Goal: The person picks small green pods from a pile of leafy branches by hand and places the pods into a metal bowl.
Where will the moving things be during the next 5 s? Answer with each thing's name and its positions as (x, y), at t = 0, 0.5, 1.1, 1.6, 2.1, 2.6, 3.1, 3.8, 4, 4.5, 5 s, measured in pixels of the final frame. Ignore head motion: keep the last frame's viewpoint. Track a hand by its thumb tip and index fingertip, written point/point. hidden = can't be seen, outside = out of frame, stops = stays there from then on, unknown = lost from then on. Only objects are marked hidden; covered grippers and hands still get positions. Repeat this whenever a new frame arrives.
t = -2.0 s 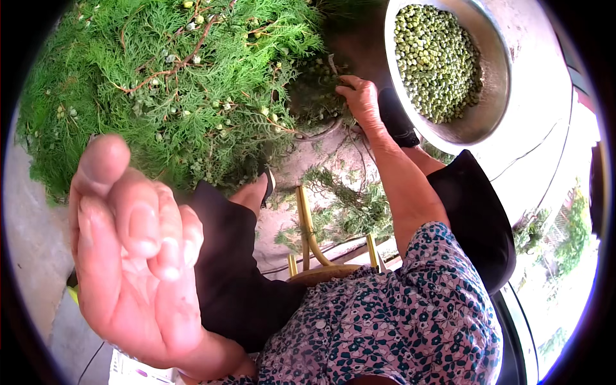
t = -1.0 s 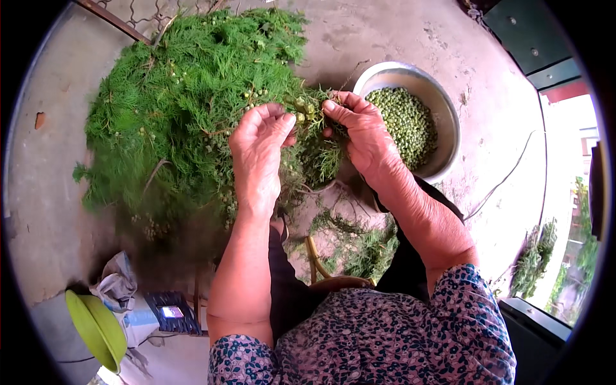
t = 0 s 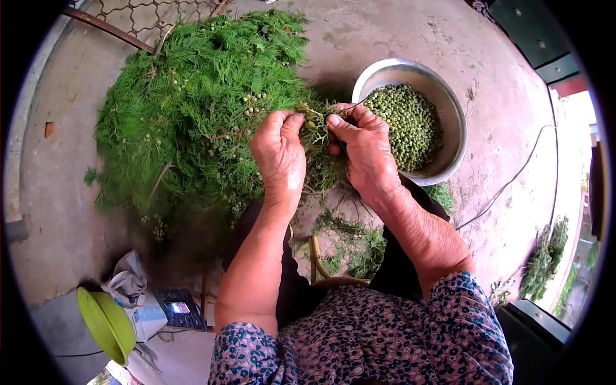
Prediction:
small leafy sprig with green pods: (321, 125) (332, 112) (327, 121) (335, 125) (331, 125) (323, 127) (324, 125) (322, 129) (328, 134) (332, 132) (323, 135)
left hand: (299, 116)/(296, 117) (282, 105)/(284, 104) (301, 114)/(298, 102) (244, 102)/(251, 104) (318, 125)/(317, 106) (297, 111)/(297, 117) (255, 108)/(263, 110) (308, 118)/(307, 115) (259, 105)/(265, 106) (307, 119)/(308, 111) (297, 119)/(298, 112)
right hand: (330, 114)/(331, 111) (348, 98)/(347, 97) (336, 111)/(335, 109) (345, 116)/(343, 110) (341, 115)/(340, 114) (333, 116)/(330, 115) (335, 116)/(333, 111) (330, 118)/(329, 115) (334, 121)/(333, 115) (337, 114)/(334, 117) (330, 120)/(329, 119)

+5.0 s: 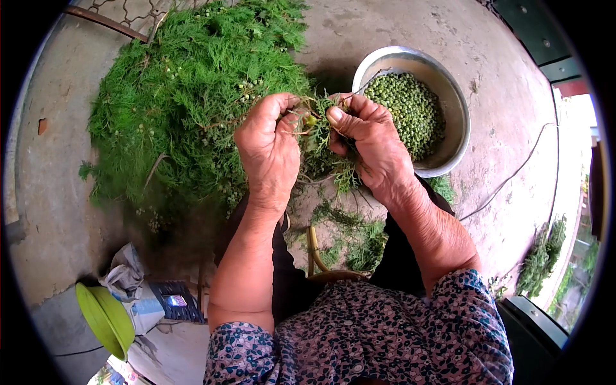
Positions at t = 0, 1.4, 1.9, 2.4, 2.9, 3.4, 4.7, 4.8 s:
small leafy sprig with green pods: (324, 123) (351, 113) (348, 109) (343, 112) (355, 110) (342, 115) (294, 123) (292, 126)
left hand: (296, 107)/(297, 99) (313, 102)/(312, 109) (302, 105)/(308, 98) (319, 108)/(320, 107) (310, 114)/(309, 111) (315, 107)/(314, 107) (276, 91)/(283, 94) (279, 92)/(284, 94)
right hand: (331, 108)/(330, 107) (357, 87)/(350, 82) (357, 86)/(353, 81) (350, 89)/(342, 85) (357, 86)/(347, 77) (344, 92)/(333, 85) (293, 136)/(303, 112) (291, 145)/(301, 113)

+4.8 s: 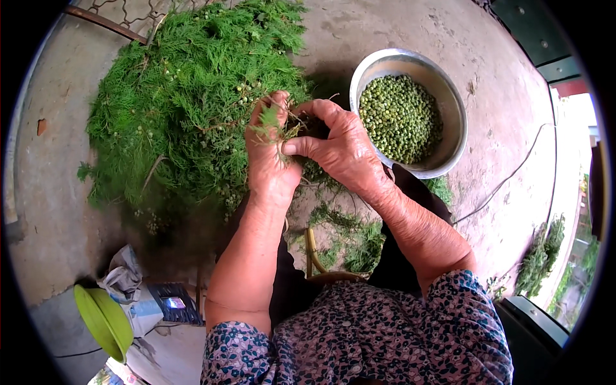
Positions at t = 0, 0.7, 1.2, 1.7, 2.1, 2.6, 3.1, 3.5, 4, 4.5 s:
small leafy sprig with green pods: (290, 129) (376, 170) (472, 235) hidden hidden hidden hidden hidden hidden hidden
handful of small green pods: hidden (323, 151) (382, 226) (407, 239) (392, 256) (360, 279) (332, 268) (339, 273) (341, 270) (335, 276)
left hand: (277, 95)/(282, 96) (310, 124)/(322, 129) (383, 206)/(394, 214) (405, 211)/(427, 218) (390, 235)/(408, 238) (367, 256)/(377, 253) (313, 252)/(343, 245) (306, 258)/(352, 243) (344, 262)/(354, 250) (338, 259)/(342, 254)
right hand: (288, 148)/(298, 116) (387, 148)/(384, 149) (489, 219)/(484, 224) (464, 276)/(472, 269) (417, 271)/(430, 262) (382, 251)/(376, 254) (376, 246)/(383, 234) (350, 276)/(352, 268) (357, 260)/(355, 253) (362, 252)/(362, 242)

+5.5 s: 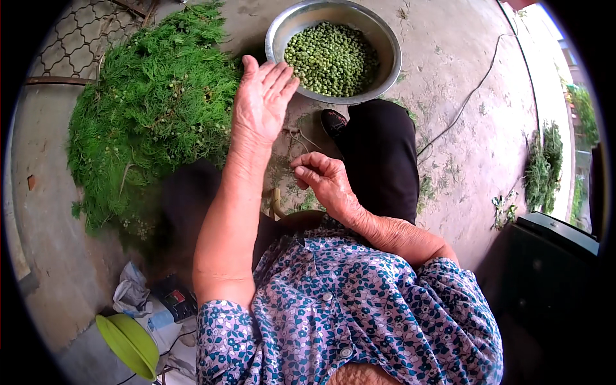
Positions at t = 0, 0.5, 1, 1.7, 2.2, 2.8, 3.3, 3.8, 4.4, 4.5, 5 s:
tiny twig with green pods: hidden hidden hidden hidden (320, 79) (264, 71) hidden hidden hidden hidden hidden
long brown branch with foliage: (269, 141) (269, 141) (269, 141) (269, 141) (269, 141) (269, 141) (269, 141) (269, 141) (269, 141) (266, 144) (270, 154)
left hand: (246, 56)/(275, 64) (188, 75)/(199, 73) (186, 68)/(202, 66) (198, 64)/(214, 64) (206, 60)/(218, 58) (252, 72)/(254, 66) (274, 105)/(284, 95) (294, 137)/(298, 125) (291, 165)/(296, 148) (289, 168)/(293, 152) (284, 177)/(289, 160)
right hand: (297, 169)/(293, 167) (316, 99)/(315, 97) (330, 78)/(327, 77) (322, 82)/(323, 83) (322, 70)/(323, 71) (269, 74)/(269, 75) (288, 87)/(269, 97) (345, 47)/(338, 53) (289, 143)/(280, 141) (287, 150)/(281, 150) (287, 151)/(287, 146)

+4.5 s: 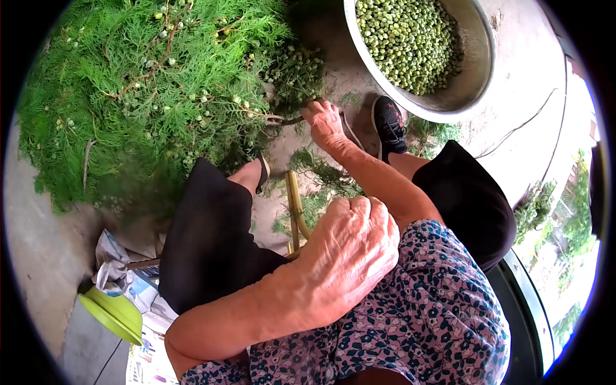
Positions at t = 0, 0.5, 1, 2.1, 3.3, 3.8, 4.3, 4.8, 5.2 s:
long brown branch with foliage: (296, 120) (297, 133) (296, 134) (316, 252) (367, 358) stops
short green sprig with pods: hidden hidden hidden (289, 105) (326, 140) (331, 164) (329, 166) stops
left hand: (369, 252)/(377, 222) (355, 251)/(363, 222) (355, 244)/(363, 214) (271, 138)/(265, 134) (312, 162)/(309, 142) (329, 171)/(327, 157) (326, 178)/(321, 156) (321, 179)/(309, 151) (323, 185)/(318, 163)
right hand: (313, 121)/(303, 116) (311, 120)/(312, 113) (309, 121)/(311, 118) (294, 159)/(307, 153) (368, 142)/(366, 133) (352, 171)/(351, 157) (338, 184)/(339, 170) (338, 179)/(332, 166) (337, 172)/(331, 171)

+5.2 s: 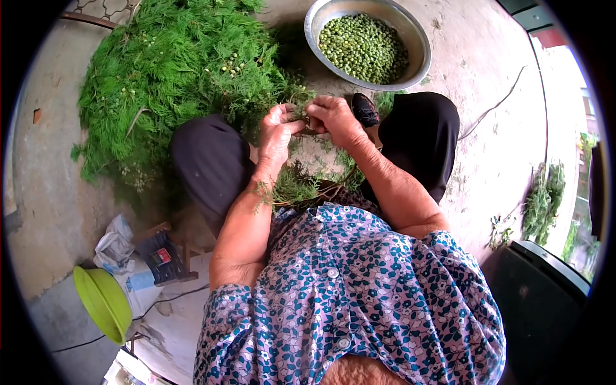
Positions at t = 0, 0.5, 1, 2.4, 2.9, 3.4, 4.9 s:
long brown branch with foliage: (314, 132) (314, 132) (314, 132) (314, 132) (314, 132) (314, 132) (301, 134)
left hand: (302, 120)/(297, 106) (300, 115)/(298, 110) (307, 118)/(304, 117) (290, 108)/(290, 112) (290, 110)/(288, 113) (286, 106)/(286, 109) (273, 106)/(271, 104)
right hand: (309, 107)/(307, 112) (330, 95)/(329, 95) (314, 106)/(311, 103) (305, 110)/(303, 108) (310, 109)/(308, 110) (334, 103)/(330, 94) (315, 138)/(307, 135)

